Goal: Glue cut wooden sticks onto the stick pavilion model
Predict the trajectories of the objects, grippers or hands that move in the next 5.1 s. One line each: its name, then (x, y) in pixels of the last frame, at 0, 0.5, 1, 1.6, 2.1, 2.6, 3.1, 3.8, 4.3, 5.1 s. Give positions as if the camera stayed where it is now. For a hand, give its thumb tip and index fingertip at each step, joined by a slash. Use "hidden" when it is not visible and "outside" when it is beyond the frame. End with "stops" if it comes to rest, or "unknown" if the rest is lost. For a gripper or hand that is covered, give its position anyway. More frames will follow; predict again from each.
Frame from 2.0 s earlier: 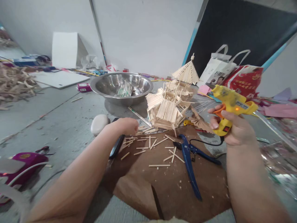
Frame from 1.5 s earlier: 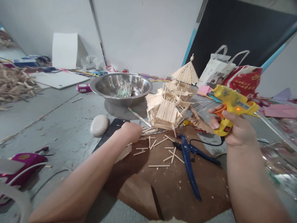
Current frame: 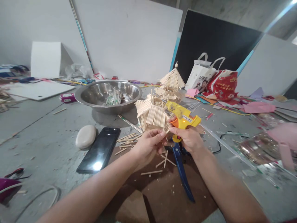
yellow hot glue gun: (183, 116) (190, 112) (193, 111) (192, 112) (192, 111) (192, 112) (200, 109) (200, 129) (202, 131) (202, 131)
short wooden stick: (166, 132) (169, 125) (168, 125) (169, 125) (169, 125) (169, 125) (169, 124) (159, 130) (160, 146) (154, 156)
left hand: (167, 133)/(165, 137) (169, 131)/(167, 136) (167, 129)/(166, 132) (167, 128)/(166, 131) (168, 129)/(167, 130) (166, 127)/(167, 130) (167, 129)/(166, 132) (161, 134)/(158, 139) (159, 155)/(155, 159) (157, 163)/(154, 166)
right hand: (170, 128)/(172, 120) (177, 122)/(180, 115) (179, 120)/(182, 114) (180, 120)/(181, 114) (180, 120)/(181, 114) (180, 120)/(182, 114) (190, 115)/(191, 112) (200, 124)/(204, 130) (168, 143)/(165, 138) (181, 178)/(187, 148)

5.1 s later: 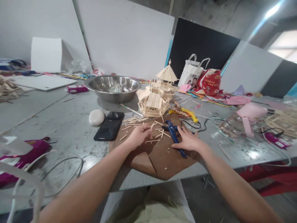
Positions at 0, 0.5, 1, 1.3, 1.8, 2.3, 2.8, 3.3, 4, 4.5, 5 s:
blue cutting pliers: (174, 133) (179, 124) (163, 129) (162, 131) (161, 130) (162, 130) (162, 130) (161, 129) (161, 129) (159, 128) (162, 126)
right hand: (173, 145)/(178, 127) (184, 131)/(180, 123) (167, 135)/(163, 125) (166, 137)/(163, 126) (166, 137)/(163, 126) (166, 137)/(164, 128) (166, 136)/(165, 129) (166, 136)/(165, 128) (166, 136)/(165, 128) (164, 134)/(166, 130) (165, 131)/(167, 128)

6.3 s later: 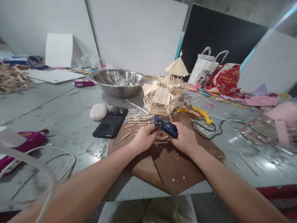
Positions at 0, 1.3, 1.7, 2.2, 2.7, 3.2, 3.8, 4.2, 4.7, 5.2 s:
blue cutting pliers: (167, 128) (169, 125) (166, 127) (166, 128) (166, 128) (167, 128) (167, 126) (184, 116) (182, 125) (181, 127)
short wooden stick: (156, 126) (159, 126) (156, 126) (156, 126) (156, 127) (156, 127) (160, 127) (159, 124) (162, 108) (174, 101)
left hand: (161, 131)/(163, 133) (162, 131)/(162, 135) (161, 131)/(161, 137) (159, 132)/(159, 138) (156, 133)/(158, 138) (160, 133)/(160, 138) (163, 132)/(163, 138) (161, 128)/(162, 131) (163, 113)/(163, 120) (174, 104)/(174, 108)
right hand: (171, 134)/(171, 125) (172, 132)/(173, 124) (171, 134)/(171, 125) (171, 135)/(171, 126) (172, 135)/(172, 127) (172, 135)/(172, 128) (171, 132)/(174, 129) (188, 126)/(187, 117) (182, 132)/(188, 127) (186, 106)/(185, 109)

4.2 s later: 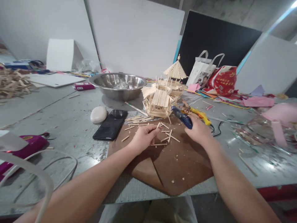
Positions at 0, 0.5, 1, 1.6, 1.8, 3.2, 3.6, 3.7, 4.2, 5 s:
blue cutting pliers: (183, 118) (181, 126) (180, 129) stops
short wooden stick: (158, 126) (161, 110) (172, 104) (170, 101) (169, 102) stops
left hand: (161, 130)/(161, 133) (162, 116)/(162, 122) (172, 106)/(173, 110) (169, 105)/(168, 110) stops
right hand: (187, 128)/(186, 119) (182, 134)/(187, 128) (185, 108)/(184, 111) (168, 100)/(170, 105) (168, 101)/(169, 105) (166, 103)/(169, 107) (167, 102)/(168, 107) (167, 102)/(168, 107) (167, 102)/(169, 108) (187, 106)/(187, 108)

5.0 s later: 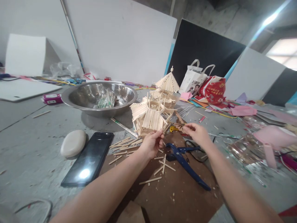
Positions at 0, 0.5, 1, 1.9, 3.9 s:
yellow hot glue gun: (194, 132) (194, 132) (192, 130) (186, 125) (183, 118)
short wooden stick: (164, 127) (164, 126) (165, 129) (166, 133) (163, 128)
left hand: (163, 130)/(161, 134) (163, 130)/(162, 134) (163, 130)/(162, 135) (167, 138)/(165, 143) (165, 135)/(163, 139)
right hand: (183, 128)/(184, 128) (195, 133)/(196, 130) unknown

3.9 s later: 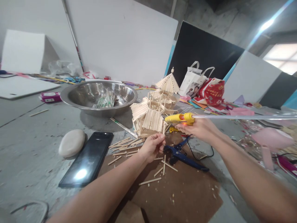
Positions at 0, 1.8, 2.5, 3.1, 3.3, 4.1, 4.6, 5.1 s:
yellow hot glue gun: (183, 119) (184, 120) (185, 120) (187, 119) (183, 119) (188, 118) (189, 119) (202, 119)
right hand: (181, 126)/(178, 122) (180, 127)/(180, 124) (180, 126)/(180, 124) (182, 125)/(182, 122) (179, 126)/(179, 122) (182, 125)/(183, 122) (183, 125)/(185, 122) (195, 123)/(198, 127)

